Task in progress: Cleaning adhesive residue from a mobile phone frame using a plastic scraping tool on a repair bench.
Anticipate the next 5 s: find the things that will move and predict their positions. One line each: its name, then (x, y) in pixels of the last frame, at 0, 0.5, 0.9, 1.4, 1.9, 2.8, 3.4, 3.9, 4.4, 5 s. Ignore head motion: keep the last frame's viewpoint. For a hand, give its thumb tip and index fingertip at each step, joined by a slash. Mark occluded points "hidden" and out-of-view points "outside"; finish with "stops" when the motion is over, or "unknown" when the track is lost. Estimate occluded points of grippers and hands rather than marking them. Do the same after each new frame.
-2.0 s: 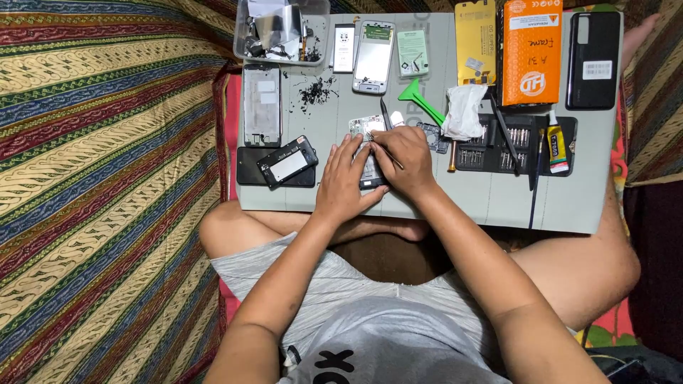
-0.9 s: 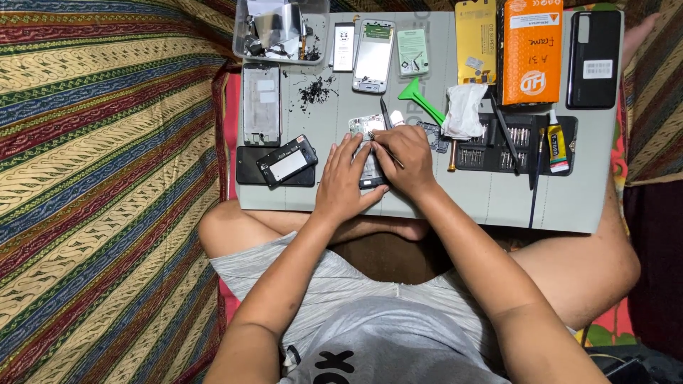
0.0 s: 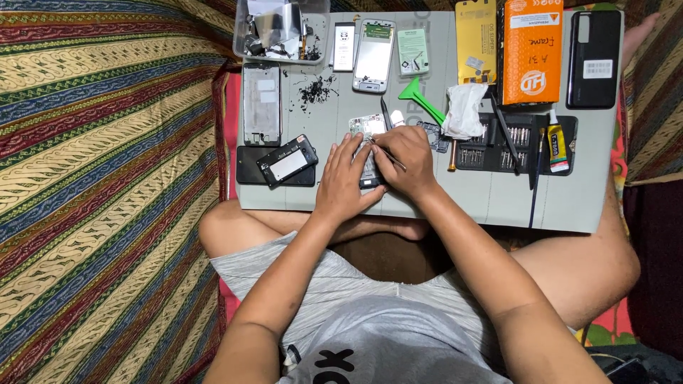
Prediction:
left hand: (384, 188)/(369, 145) (384, 189)/(370, 145) (384, 188)/(369, 144) (385, 188)/(369, 144) (385, 188)/(369, 144) (385, 188)/(369, 144) (385, 188)/(369, 144) (386, 188)/(370, 144) (388, 178)/(369, 141) (387, 174)/(371, 142)

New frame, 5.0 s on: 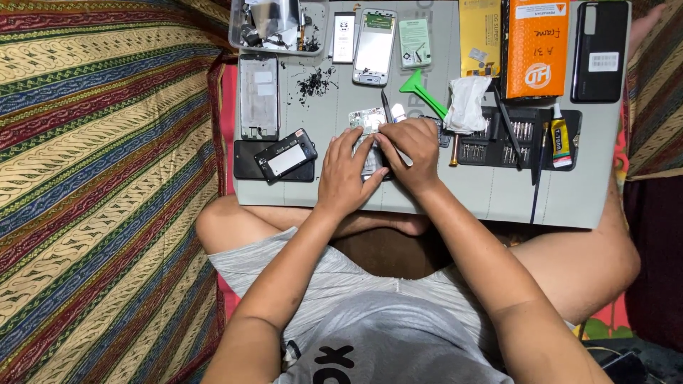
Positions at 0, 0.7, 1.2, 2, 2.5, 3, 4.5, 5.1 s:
metal tweezers: (400, 153) (396, 151) (394, 156) (397, 159) (393, 161) (386, 160) hidden (398, 157)
left hand: (388, 170)/(372, 138) (383, 171)/(363, 127) (382, 171)/(361, 124) (379, 168)/(356, 122) (379, 168)/(359, 124) (374, 169)/(356, 123) (344, 138)/(345, 130) (360, 147)/(367, 128)
right hand: (376, 134)/(378, 129) (380, 136)/(378, 136) (378, 145)/(378, 148) (379, 142)/(375, 140) (380, 149)/(374, 149) (377, 153)/(370, 153) (383, 163)/(372, 147) (405, 160)/(399, 147)

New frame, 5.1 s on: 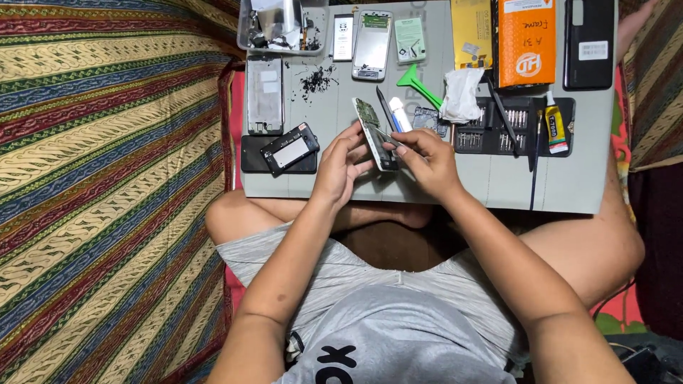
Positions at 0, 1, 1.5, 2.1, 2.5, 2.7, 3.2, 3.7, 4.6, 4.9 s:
white phone frame: (376, 134) (358, 143) (365, 140) (374, 139) (379, 138) (381, 138) (378, 134) (385, 125) (347, 139) (348, 135)
metal tweezers: (393, 147) (378, 156) hidden hidden hidden hidden hidden hidden hidden hidden
left hand: (356, 139)/(362, 122) (351, 143)/(346, 128) (362, 142)/(363, 120) (358, 155)/(333, 131) (391, 185)/(381, 176) (393, 186)/(385, 196) (355, 168)/(353, 159) (405, 220)/(411, 204) (324, 135)/(337, 130) (327, 130)/(334, 130)
right hand: (399, 150)/(393, 138) (378, 164)/(377, 153) (376, 165)/(375, 159) (386, 162)/(388, 170) (388, 162)/(388, 161) (390, 165)/(386, 160) (385, 158)/(386, 161) (385, 154)/(382, 156) (386, 155)/(379, 154) (385, 154)/(378, 151)

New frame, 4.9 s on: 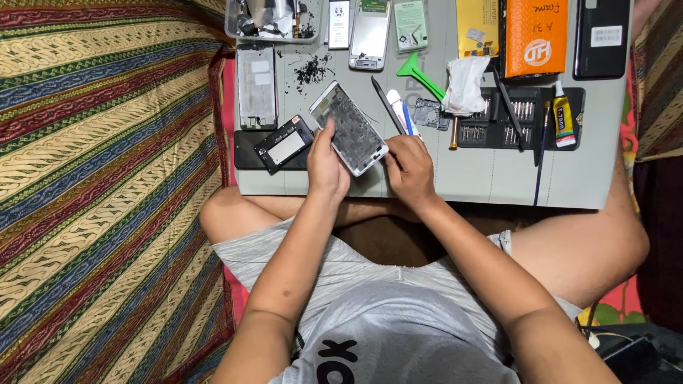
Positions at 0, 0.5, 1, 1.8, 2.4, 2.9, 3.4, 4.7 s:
white phone frame: (349, 129) (346, 132) (364, 128) stops
metal tweezers: hidden (390, 140) (412, 134) (404, 157) (389, 154) stops
left hand: (326, 124)/(333, 123) (337, 126)/(333, 116) (364, 140)/(341, 102) (374, 162)/(374, 157) (363, 147)/(353, 123) (364, 148)/(354, 125) (364, 149)/(354, 125) (363, 148)/(360, 127)
right hand: (388, 149)/(380, 146) (397, 140)/(399, 130) (415, 129)/(417, 118) (383, 165)/(385, 155) (375, 142)/(378, 147) stops

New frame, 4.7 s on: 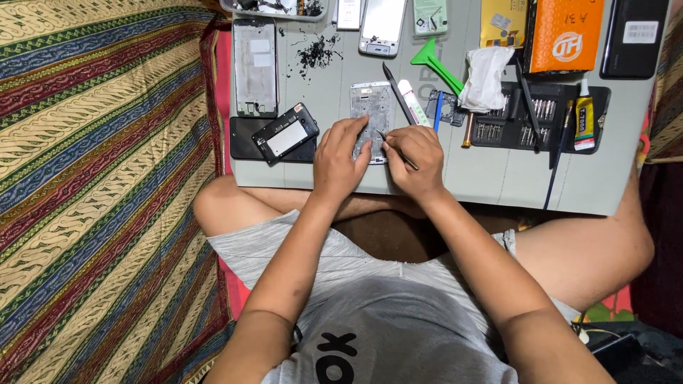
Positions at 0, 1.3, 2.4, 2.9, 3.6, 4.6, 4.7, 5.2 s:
metal tweezers: (398, 150) (399, 152) (405, 158) (421, 158) (423, 96) (411, 95) stops
crumpled white tissue: (486, 79) (486, 79) (486, 79) (486, 79) (486, 79) (483, 68) (483, 69) (402, 88)
left hand: (369, 141)/(368, 119) (369, 141)/(368, 119) (376, 138)/(375, 121) (358, 125)/(355, 122) (389, 140)/(375, 102) (397, 152)/(382, 128) (398, 151)/(375, 118) (394, 151)/(357, 104)
right hand: (384, 139)/(387, 146) (382, 139)/(385, 146) (383, 143)/(388, 145) (399, 141)/(399, 141) (435, 91)/(430, 86) (478, 84)/(483, 81) (475, 84)/(481, 83) (417, 109)/(409, 100)

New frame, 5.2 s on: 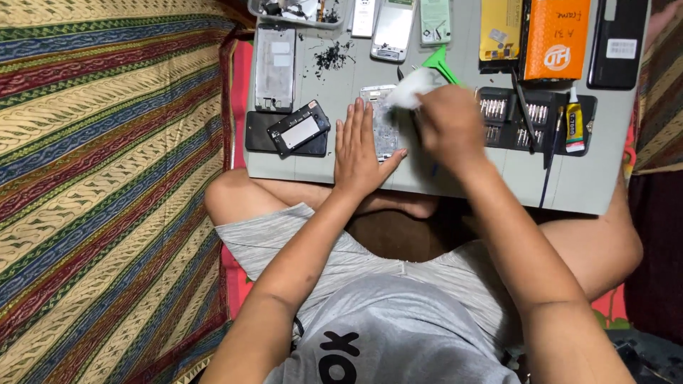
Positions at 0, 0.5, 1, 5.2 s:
crumpled white tissue: (412, 90) (391, 106) (396, 106) (399, 120)
right hand: (425, 110)/(418, 101) (385, 132)/(385, 130) (389, 124)/(386, 122) unknown

